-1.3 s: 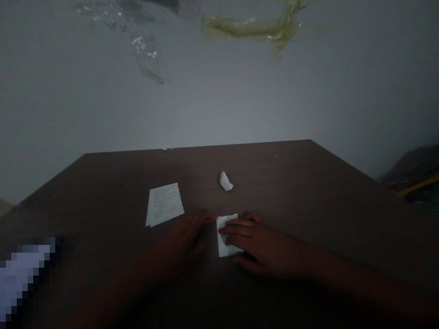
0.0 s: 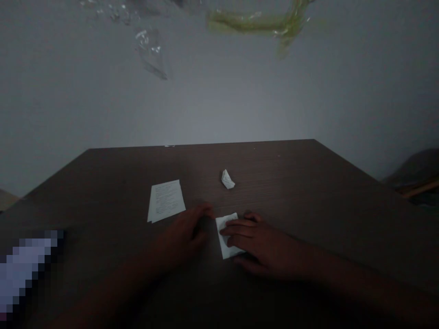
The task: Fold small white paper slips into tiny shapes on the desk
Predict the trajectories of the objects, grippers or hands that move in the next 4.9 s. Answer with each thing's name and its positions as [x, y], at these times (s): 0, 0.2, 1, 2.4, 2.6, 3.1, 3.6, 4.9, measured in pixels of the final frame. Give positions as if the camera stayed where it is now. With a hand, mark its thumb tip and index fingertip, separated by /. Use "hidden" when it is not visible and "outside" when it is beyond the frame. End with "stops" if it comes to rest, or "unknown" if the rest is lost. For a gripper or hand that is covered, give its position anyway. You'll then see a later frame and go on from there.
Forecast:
left hand: [198, 234]/[213, 216] [198, 234]/[213, 216] [198, 235]/[214, 216] [208, 235]/[220, 226] [209, 234]/[221, 226] [208, 235]/[220, 227] [206, 234]/[218, 220] [213, 238]/[219, 235]

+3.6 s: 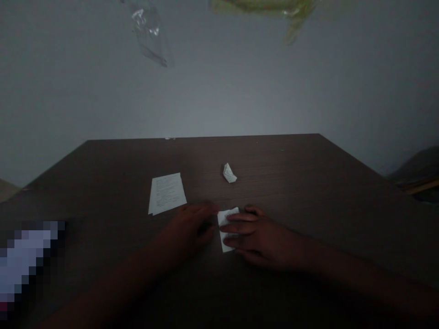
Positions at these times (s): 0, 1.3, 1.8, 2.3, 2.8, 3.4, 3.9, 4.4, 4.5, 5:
left hand: [206, 227]/[218, 214] [214, 231]/[220, 228] [219, 236]/[219, 229] [218, 236]/[219, 228] [218, 235]/[219, 227] [219, 239]/[231, 235] [226, 246]/[227, 240] [226, 244]/[235, 229] [226, 244]/[236, 228] [224, 243]/[235, 225]
right hand: [236, 254]/[224, 248] [236, 252]/[225, 249] [236, 226]/[232, 226] [242, 243]/[234, 225] [235, 208]/[235, 207] [241, 232]/[235, 232] [236, 229]/[232, 226] [238, 239]/[238, 239] [237, 229]/[239, 231] [242, 239]/[243, 233]

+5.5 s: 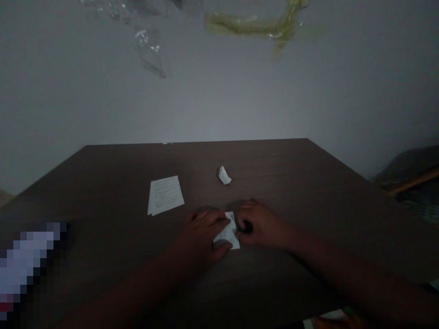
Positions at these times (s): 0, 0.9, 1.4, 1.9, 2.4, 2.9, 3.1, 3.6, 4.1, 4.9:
small folded white paper slip: [227, 231] [227, 232] [226, 232] [226, 232] [226, 233] [224, 232] [224, 231] [226, 245] [227, 232] [221, 221]
left hand: [222, 242]/[231, 223] [222, 241]/[231, 224] [223, 243]/[231, 223] [221, 243]/[231, 224] [219, 245]/[232, 229] [216, 251]/[228, 239] [209, 249]/[229, 232] [218, 241]/[228, 233] [216, 235]/[222, 242] [198, 222]/[203, 225]
right hand: [238, 235]/[243, 231] [233, 210]/[244, 213] [237, 228]/[248, 226] [241, 246]/[252, 240] [237, 213]/[247, 216] [235, 232]/[233, 226] [233, 240]/[229, 231] [232, 230]/[228, 232] [233, 234]/[235, 241] [236, 225]/[236, 231]

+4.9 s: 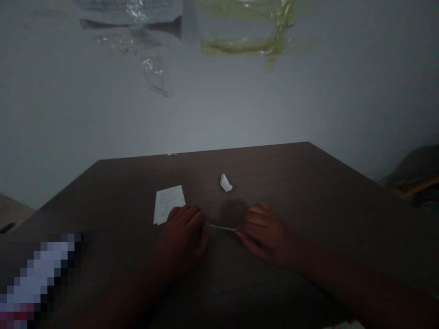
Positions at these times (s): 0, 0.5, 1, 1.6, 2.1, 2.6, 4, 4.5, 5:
small folded white paper slip: [224, 228] [231, 243] [224, 223] [231, 223] [234, 226] [233, 230] [229, 227] [234, 235] [233, 233]
left hand: [202, 229]/[207, 233] [222, 241]/[225, 252] [204, 224]/[207, 228] [219, 228]/[224, 233] [219, 231]/[224, 241] [224, 238]/[226, 247] [223, 238]/[221, 247] [230, 242]/[226, 251] [229, 243]/[227, 253]
right hand: [239, 232]/[239, 238] [231, 242]/[236, 251] [239, 227]/[237, 229] [239, 222]/[234, 221] [245, 219]/[243, 223] [244, 230]/[241, 237] [245, 222]/[242, 226] [242, 230]/[239, 237] [241, 233]/[239, 240]

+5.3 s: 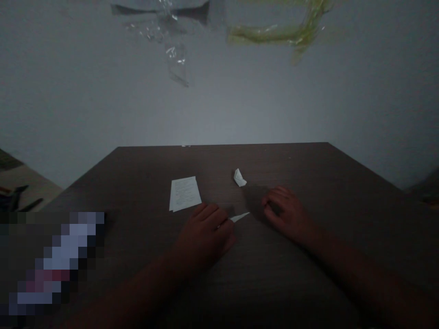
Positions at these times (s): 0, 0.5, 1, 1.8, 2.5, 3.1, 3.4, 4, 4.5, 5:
left hand: [229, 225]/[227, 233] [233, 232]/[236, 234] [233, 242]/[246, 233] [217, 232]/[236, 230] [214, 237]/[233, 235] [215, 232]/[230, 233] [218, 220]/[230, 208] [218, 224]/[230, 201] [219, 224]/[229, 210] [221, 225]/[234, 222]
right hand: [265, 206]/[262, 209] [252, 216]/[241, 214] [252, 217]/[245, 214] [250, 229]/[238, 230] [246, 236]/[233, 232] [245, 237]/[233, 233] [246, 238]/[235, 236] stops

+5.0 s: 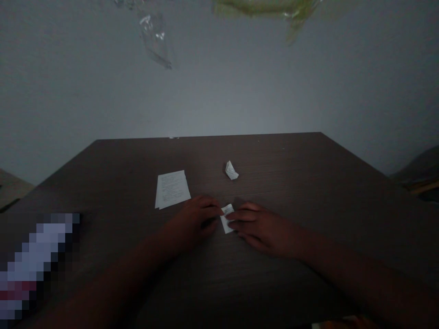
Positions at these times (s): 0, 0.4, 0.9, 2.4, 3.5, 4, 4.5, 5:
left hand: [212, 221]/[225, 217] [219, 226]/[226, 219] [220, 227]/[225, 221] [212, 227]/[222, 225] [219, 232]/[225, 220] [218, 234]/[225, 226] [218, 232]/[226, 224] [217, 229]/[225, 224]
right hand: [239, 234]/[227, 234] [239, 236]/[225, 233] [238, 233]/[225, 231] [235, 234]/[225, 230] [234, 234]/[225, 230] [233, 223]/[232, 225] [232, 229]/[230, 221] [234, 231]/[230, 221]

